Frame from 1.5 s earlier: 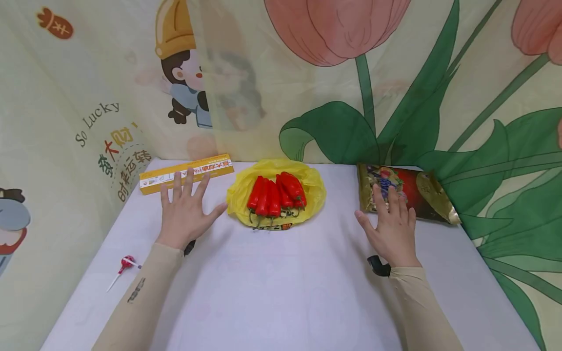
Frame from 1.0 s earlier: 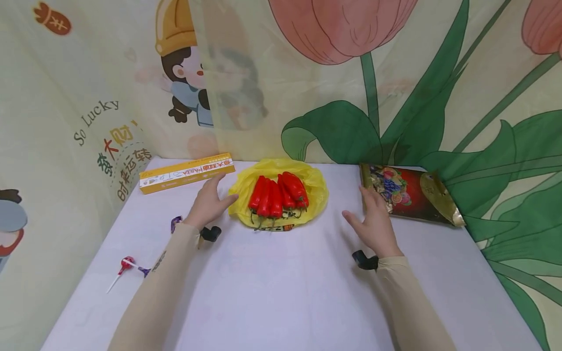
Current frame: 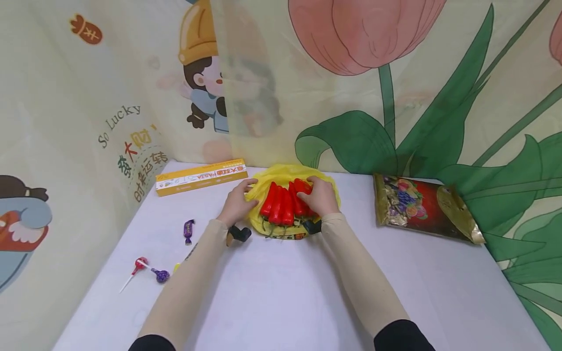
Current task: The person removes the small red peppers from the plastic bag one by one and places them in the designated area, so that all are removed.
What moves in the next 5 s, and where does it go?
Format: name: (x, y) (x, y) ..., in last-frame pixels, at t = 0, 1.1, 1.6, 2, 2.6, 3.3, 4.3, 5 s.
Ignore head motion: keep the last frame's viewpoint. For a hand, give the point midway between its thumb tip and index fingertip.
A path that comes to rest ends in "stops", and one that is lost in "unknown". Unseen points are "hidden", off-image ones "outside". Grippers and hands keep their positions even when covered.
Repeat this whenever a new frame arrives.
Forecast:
small red pepper: (304, 191) (391, 245) (400, 259) (400, 264) (400, 276) stops
small red pepper: (299, 194) (299, 194) (299, 194) (299, 194) (298, 214) (307, 219) (367, 270) (379, 280)
small red pepper: (296, 200) (296, 200) (296, 200) (296, 200) (296, 200) (296, 200) (296, 200) (292, 212)
left hand: (256, 191) (249, 208) (245, 203) (249, 202) (249, 203) (250, 203) (250, 203) (245, 203)
right hand: (301, 187) (390, 245) (401, 258) (354, 221) (306, 210) (316, 208) (372, 241) (293, 210)

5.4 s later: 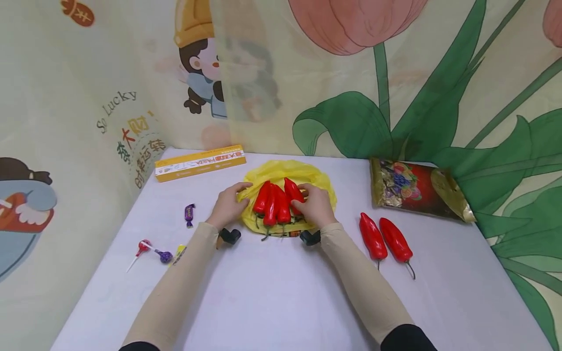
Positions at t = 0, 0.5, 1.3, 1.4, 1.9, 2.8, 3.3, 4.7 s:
small red pepper: (294, 195) (324, 195) (334, 201) (343, 212) (365, 230) (407, 242) stops
small red pepper: (282, 205) (282, 205) (282, 205) (282, 205) (282, 205) (282, 205) (287, 203) (377, 230)
right hand: (292, 195) (326, 194) (334, 200) (342, 211) (364, 232) (319, 203) (288, 203) (375, 229)

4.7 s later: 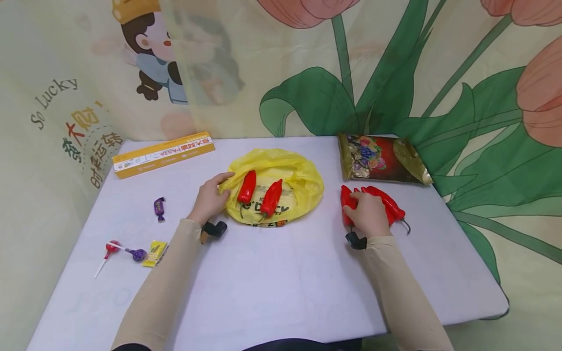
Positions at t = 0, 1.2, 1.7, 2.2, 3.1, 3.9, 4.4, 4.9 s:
small red pepper: (348, 205) (360, 209) stops
small red pepper: (271, 198) (266, 198) (299, 196) (337, 207) (342, 208) stops
small red pepper: (248, 187) (248, 187) (248, 187) (248, 187) (248, 187) (255, 190) (257, 190) (283, 187)
right hand: (347, 204) (261, 192) (295, 190) (334, 202) (271, 181) (255, 186) (254, 187) (280, 186)

